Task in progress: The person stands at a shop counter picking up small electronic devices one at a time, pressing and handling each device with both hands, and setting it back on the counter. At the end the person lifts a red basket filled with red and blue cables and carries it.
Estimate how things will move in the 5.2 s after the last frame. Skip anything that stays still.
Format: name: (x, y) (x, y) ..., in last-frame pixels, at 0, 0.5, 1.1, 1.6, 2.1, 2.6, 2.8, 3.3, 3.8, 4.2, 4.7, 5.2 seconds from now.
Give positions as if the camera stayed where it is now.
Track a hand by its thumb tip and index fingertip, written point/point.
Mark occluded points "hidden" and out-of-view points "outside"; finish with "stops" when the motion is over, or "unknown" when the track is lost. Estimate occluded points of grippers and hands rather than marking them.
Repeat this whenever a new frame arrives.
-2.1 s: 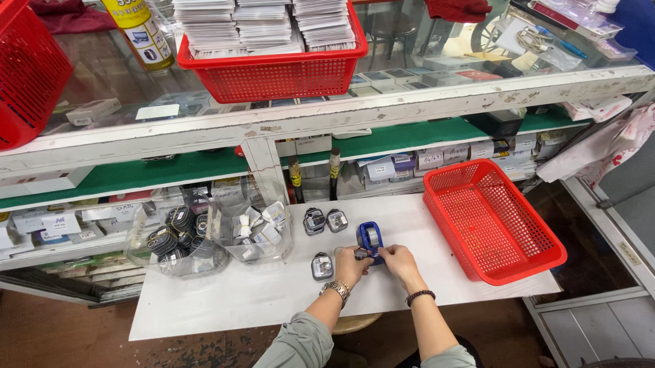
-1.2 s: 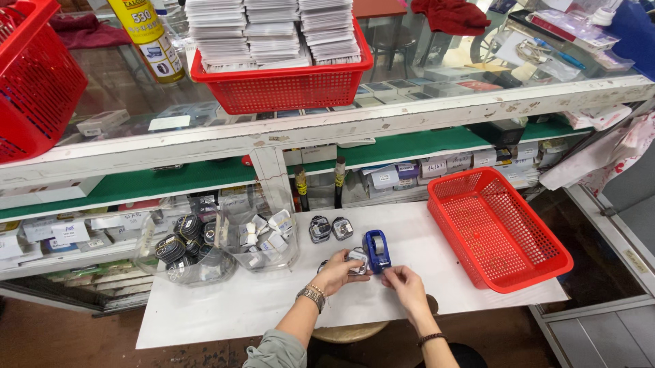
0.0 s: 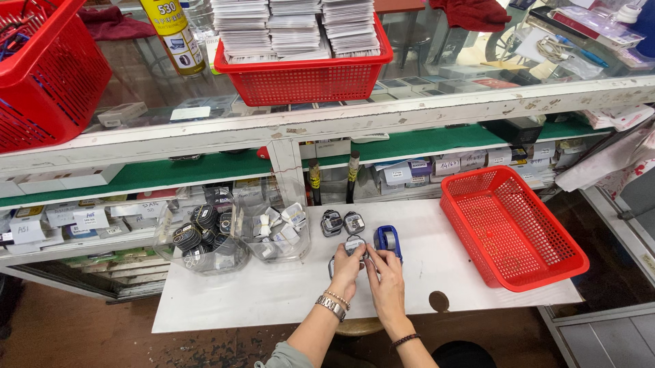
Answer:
small clear earphone case: (355, 246) (358, 248) (374, 254) (373, 256) (366, 252) (359, 254) (358, 254) (351, 251) (350, 254) (347, 267) (323, 267) (321, 270)
left hand: (364, 243)/(360, 241) (365, 247)/(361, 246) (389, 265)/(375, 247) (386, 264)/(372, 249) (373, 257)/(367, 244) (362, 245)/(366, 242) (362, 246)/(367, 242) (359, 243)/(355, 237) (356, 245)/(352, 241) (352, 261)/(350, 241) (319, 260)/(313, 259) (386, 271)/(385, 258)
right hand: (366, 262)/(367, 244) (368, 259)/(356, 260) (390, 250)/(393, 254) (392, 261)/(393, 264) (392, 270)/(395, 274) (375, 257)/(373, 237) (369, 257)/(369, 235) (368, 256)/(367, 242) (360, 260)/(356, 251) (355, 261)/(353, 264) (400, 238)/(401, 237) (390, 248)/(393, 252)

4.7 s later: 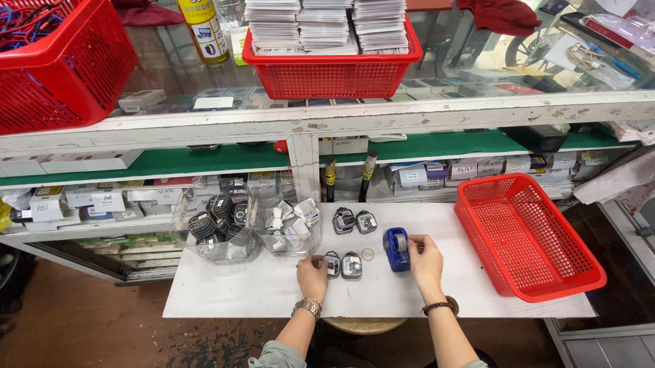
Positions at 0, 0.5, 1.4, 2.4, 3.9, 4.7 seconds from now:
small clear earphone case: (351, 266) (351, 266) (351, 266) (362, 253) (365, 250) (391, 254)
left hand: (328, 257)/(322, 256) (394, 272)/(394, 260) (396, 270)/(394, 263) (364, 247)/(362, 246) (370, 243)/(364, 240) (395, 266)/(386, 245)
right hand: (410, 240)/(411, 239) (399, 249)/(402, 254) (399, 263)/(405, 265) (370, 260)/(372, 243) (382, 252)/(371, 265) (403, 260)/(405, 262)

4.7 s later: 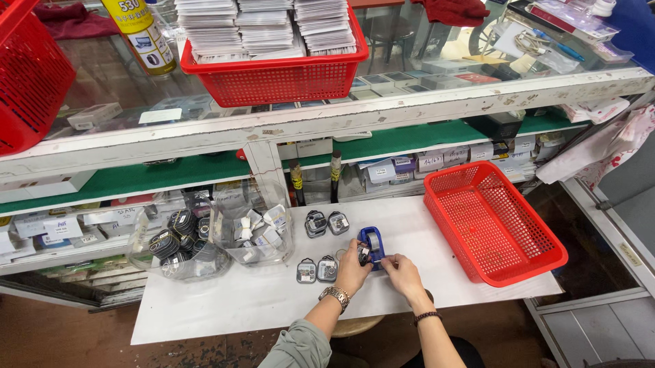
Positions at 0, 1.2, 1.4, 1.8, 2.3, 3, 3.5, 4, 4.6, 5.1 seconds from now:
small clear earphone case: (363, 254) (348, 248) (349, 251) (347, 252) (342, 251) (338, 248) (326, 246) (320, 261) (303, 272) (302, 271)
left hand: (373, 263)/(363, 243) (353, 246)/(353, 240) (351, 246)/(356, 244) (352, 245)/(357, 243) (351, 240)/(350, 243) (345, 237)/(346, 236) (338, 238)/(340, 241) (317, 254)/(311, 246) (335, 267)/(334, 257) (375, 267)/(373, 259)
right hand: (381, 257)/(383, 258) (371, 250)/(369, 247) (366, 248)/(363, 226) (360, 254)/(356, 226) (366, 244)/(369, 228) (351, 253)/(349, 238) (340, 252)/(334, 261) (325, 259)/(330, 251) (361, 252)/(362, 254) (376, 244)/(379, 252)

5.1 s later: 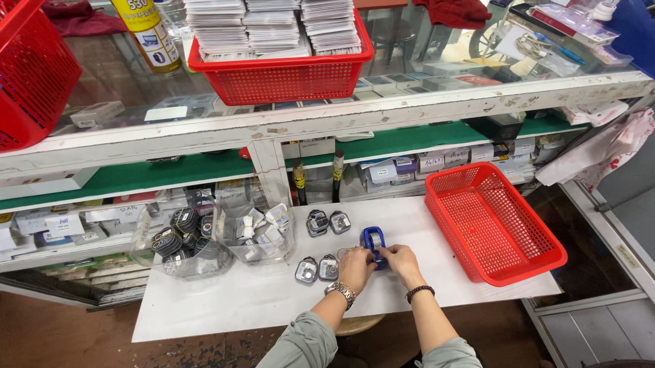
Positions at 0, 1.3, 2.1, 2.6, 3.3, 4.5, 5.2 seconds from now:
small clear earphone case: (329, 268) (332, 263) (347, 253) (341, 246) (341, 245) (365, 258) (349, 251)
left hand: (376, 266)/(374, 258) (343, 273)/(330, 249) (355, 250)/(355, 239) (353, 245)/(351, 234) (349, 238)/(347, 232) (376, 266)/(369, 253) (354, 245)/(354, 240)
right hand: (377, 244)/(380, 251) (365, 269)/(363, 268) (358, 262)/(361, 233) (373, 242)/(376, 229) (356, 249)/(348, 244) (380, 262)/(381, 265) (378, 260)/(378, 261)

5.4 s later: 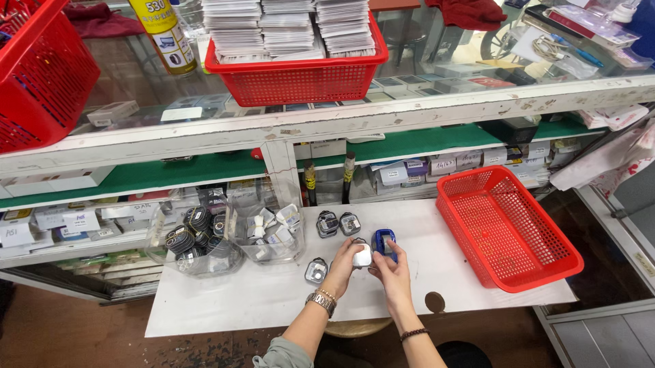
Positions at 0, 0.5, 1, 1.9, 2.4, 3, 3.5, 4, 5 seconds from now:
small clear earphone case: (360, 255) (358, 248) (343, 248) (342, 248) (341, 246) (329, 256) (313, 265) (315, 271) (315, 271)
left hand: (361, 244)/(359, 237) (362, 245)/(358, 238) (351, 245)/(349, 238) (352, 244)/(353, 241) (348, 237)/(347, 232) (330, 252)/(328, 240) (336, 271)/(330, 253) (385, 267)/(382, 259) (345, 268)/(333, 256)
right hand: (377, 254)/(387, 241) (371, 253)/(402, 236) (367, 248)/(363, 229) (358, 247)/(356, 216) (353, 249)/(353, 237) (342, 240)/(343, 240) (393, 239)/(399, 241) (386, 248)/(389, 254) (385, 271)/(384, 275)

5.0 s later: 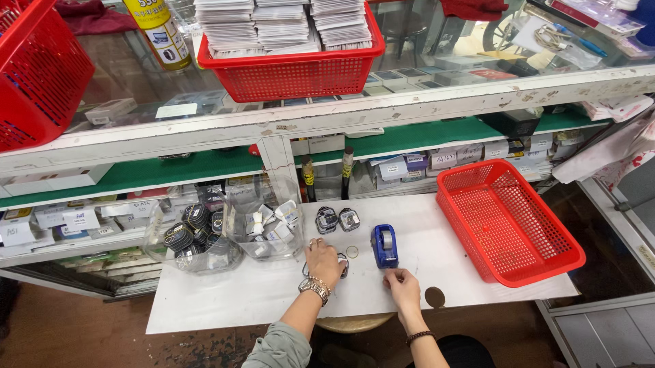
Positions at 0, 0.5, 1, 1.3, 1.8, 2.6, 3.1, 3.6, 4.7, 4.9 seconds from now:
small clear earphone case: (339, 265) (354, 252) (358, 250) (353, 246) (352, 245) (372, 254) (369, 253) (368, 253) (356, 259) (357, 259)
left hand: (345, 263)/(333, 252) (362, 252)/(358, 242) (362, 247)/(362, 241) (362, 243)/(361, 240) (361, 238)/(359, 235) (380, 247)/(376, 245) (377, 245)/(381, 245) (377, 247)/(378, 246) (359, 256)/(366, 248) (360, 257)/(367, 248)
right hand: (385, 266)/(384, 270) (370, 264)/(374, 245) (368, 257)/(374, 227) (373, 246)/(379, 232) (366, 247)/(361, 244) (387, 245)/(392, 251) (387, 257)/(390, 262) (382, 261)/(387, 266) (372, 259)/(362, 231) (370, 261)/(360, 230)

